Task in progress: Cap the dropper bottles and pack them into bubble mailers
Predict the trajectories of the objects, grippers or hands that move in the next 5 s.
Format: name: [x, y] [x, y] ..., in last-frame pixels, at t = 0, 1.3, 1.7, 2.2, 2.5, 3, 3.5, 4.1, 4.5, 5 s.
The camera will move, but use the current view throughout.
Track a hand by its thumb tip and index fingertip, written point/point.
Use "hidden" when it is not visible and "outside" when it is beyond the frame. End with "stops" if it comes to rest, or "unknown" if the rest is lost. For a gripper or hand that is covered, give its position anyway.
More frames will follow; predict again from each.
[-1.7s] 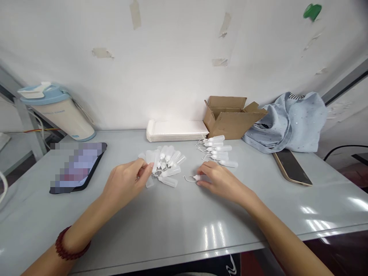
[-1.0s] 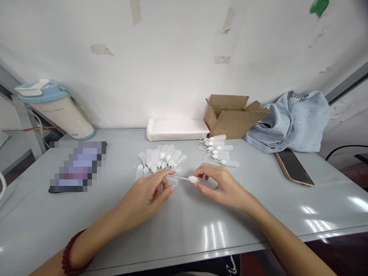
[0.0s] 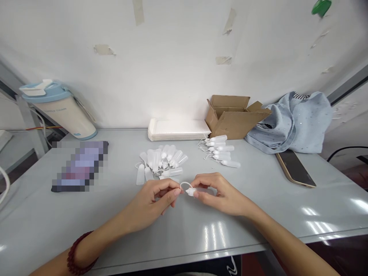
small translucent dropper bottle: [197, 192] [195, 196] [194, 194] [194, 196] [195, 200] [191, 188] [189, 188] [176, 190] stops
left hand: [180, 189]/[181, 201] [180, 195]/[174, 210] [180, 193]/[175, 208] [180, 194]/[176, 206] [182, 200]/[178, 211] [176, 188]/[172, 199] [176, 190]/[172, 201] [163, 188]/[158, 201] [159, 186]/[153, 200] [160, 186]/[149, 198]
right hand: [195, 193]/[191, 196] [190, 199]/[186, 201] [189, 197]/[184, 199] [189, 200]/[184, 200] [189, 204]/[184, 206] [190, 193]/[184, 191] [189, 192]/[184, 191] [206, 175]/[207, 175] [229, 164]/[232, 161] [230, 165]/[230, 164]

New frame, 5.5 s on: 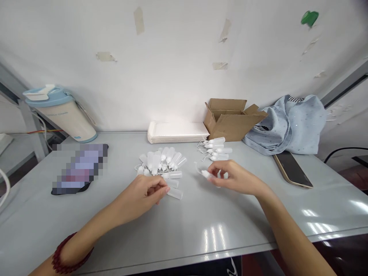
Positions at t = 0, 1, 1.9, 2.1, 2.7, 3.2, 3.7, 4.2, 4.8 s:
small translucent dropper bottle: [213, 176] [196, 196] [195, 198] [195, 198] [193, 194] [192, 191] [189, 187] stops
left hand: [170, 188]/[166, 198] [178, 191]/[177, 201] [179, 192]/[178, 202] [179, 193]/[177, 204] [177, 193]/[177, 203] [176, 186]/[171, 205] [175, 187]/[172, 198] stops
right hand: [211, 179]/[210, 179] [194, 198]/[193, 200] [194, 200]/[193, 202] [194, 201]/[193, 203] [190, 197]/[188, 201] [189, 194]/[187, 199] [190, 192]/[185, 193] [188, 195]/[191, 204] [188, 194]/[190, 200]

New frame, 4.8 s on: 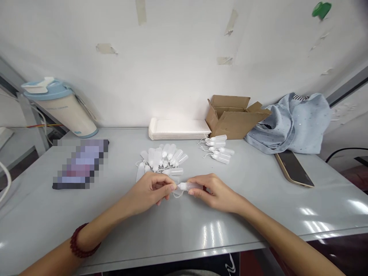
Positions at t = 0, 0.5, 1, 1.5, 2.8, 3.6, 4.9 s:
small translucent dropper bottle: [190, 186] [191, 187] [172, 166] stops
small translucent dropper bottle: [221, 159] [221, 159] [222, 158] [222, 157] [204, 184] [200, 192] [197, 191]
left hand: [176, 185]/[175, 196] [177, 187]/[173, 198] [160, 164]/[154, 177] [157, 164]/[147, 179] [176, 185]/[180, 182] [182, 188]/[182, 196] [182, 189]/[182, 199]
right hand: [190, 191]/[191, 197] [189, 193]/[189, 195] [202, 167]/[201, 166] [225, 159]/[223, 156] [201, 186]/[200, 190] [196, 194]/[198, 200] [195, 193]/[193, 197]

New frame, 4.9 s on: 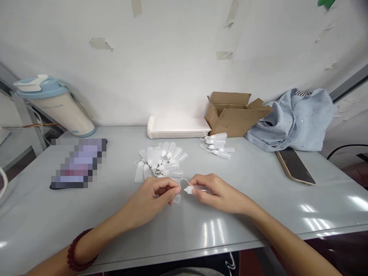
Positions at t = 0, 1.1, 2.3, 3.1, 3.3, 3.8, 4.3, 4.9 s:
small translucent dropper bottle: [196, 190] [194, 190] [195, 194] [191, 196] [177, 185] [170, 190] stops
left hand: [180, 189]/[180, 198] [178, 185]/[172, 203] [177, 186]/[176, 203] [177, 194]/[172, 207] [161, 182]/[155, 195] [159, 184]/[152, 197] [154, 168]/[142, 182] [164, 173]/[152, 187]
right hand: [194, 192]/[191, 196] [191, 192]/[187, 195] [191, 194]/[187, 198] [187, 200]/[181, 200] [187, 196]/[179, 188] [187, 192]/[184, 189] [205, 166]/[200, 164] [222, 157]/[218, 154]

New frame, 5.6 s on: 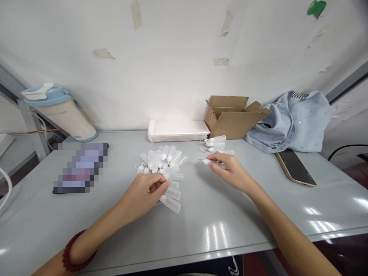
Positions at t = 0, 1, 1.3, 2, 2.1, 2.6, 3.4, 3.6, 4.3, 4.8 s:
small translucent dropper bottle: [213, 163] [196, 187] [196, 188] [196, 187] [196, 187] [195, 191] [193, 195] [192, 190] [189, 183] [188, 186]
left hand: [169, 182]/[162, 196] [179, 186]/[181, 194] [179, 187]/[180, 196] [179, 187]/[180, 197] [179, 187]/[181, 197] [178, 192]/[178, 204] [180, 195]/[177, 209] [177, 185]/[176, 201] [174, 183]/[172, 193] [175, 185]/[171, 197]
right hand: [210, 163]/[206, 165] [193, 186]/[187, 190] [193, 186]/[186, 191] [193, 185]/[186, 191] [193, 186]/[186, 191] [190, 190]/[185, 196] [189, 195]/[184, 199] [190, 189]/[184, 194] [191, 186]/[182, 185] [190, 187]/[181, 190]

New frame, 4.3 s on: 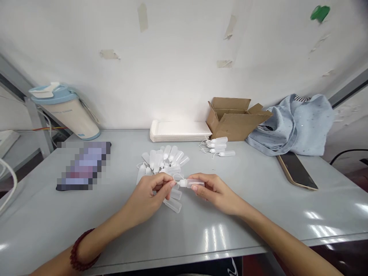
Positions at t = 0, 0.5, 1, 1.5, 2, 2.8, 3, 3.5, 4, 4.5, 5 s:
small translucent dropper bottle: [191, 183] [190, 186] [192, 181] [190, 186] [174, 176] stops
small translucent dropper bottle: [227, 154] [227, 154] [227, 154] [227, 154] [226, 154] [222, 161] [210, 170] [198, 185] [198, 193] stops
left hand: [176, 182]/[173, 193] [176, 185]/[172, 197] [172, 177]/[174, 188] [176, 186]/[173, 197] [163, 173]/[158, 184] [157, 166]/[154, 173] [166, 174]/[165, 179] [177, 187]/[176, 196] [180, 188]/[180, 200] [180, 190]/[179, 204] [178, 190]/[177, 204]
right hand: [192, 186]/[183, 185] [191, 187]/[182, 190] [194, 183]/[186, 185] [190, 189]/[183, 191] [222, 154]/[218, 152] [220, 162]/[218, 161] [206, 172]/[205, 172] [196, 189]/[195, 188] [196, 198]/[194, 197] [196, 199]/[194, 197] [193, 199]/[191, 197]

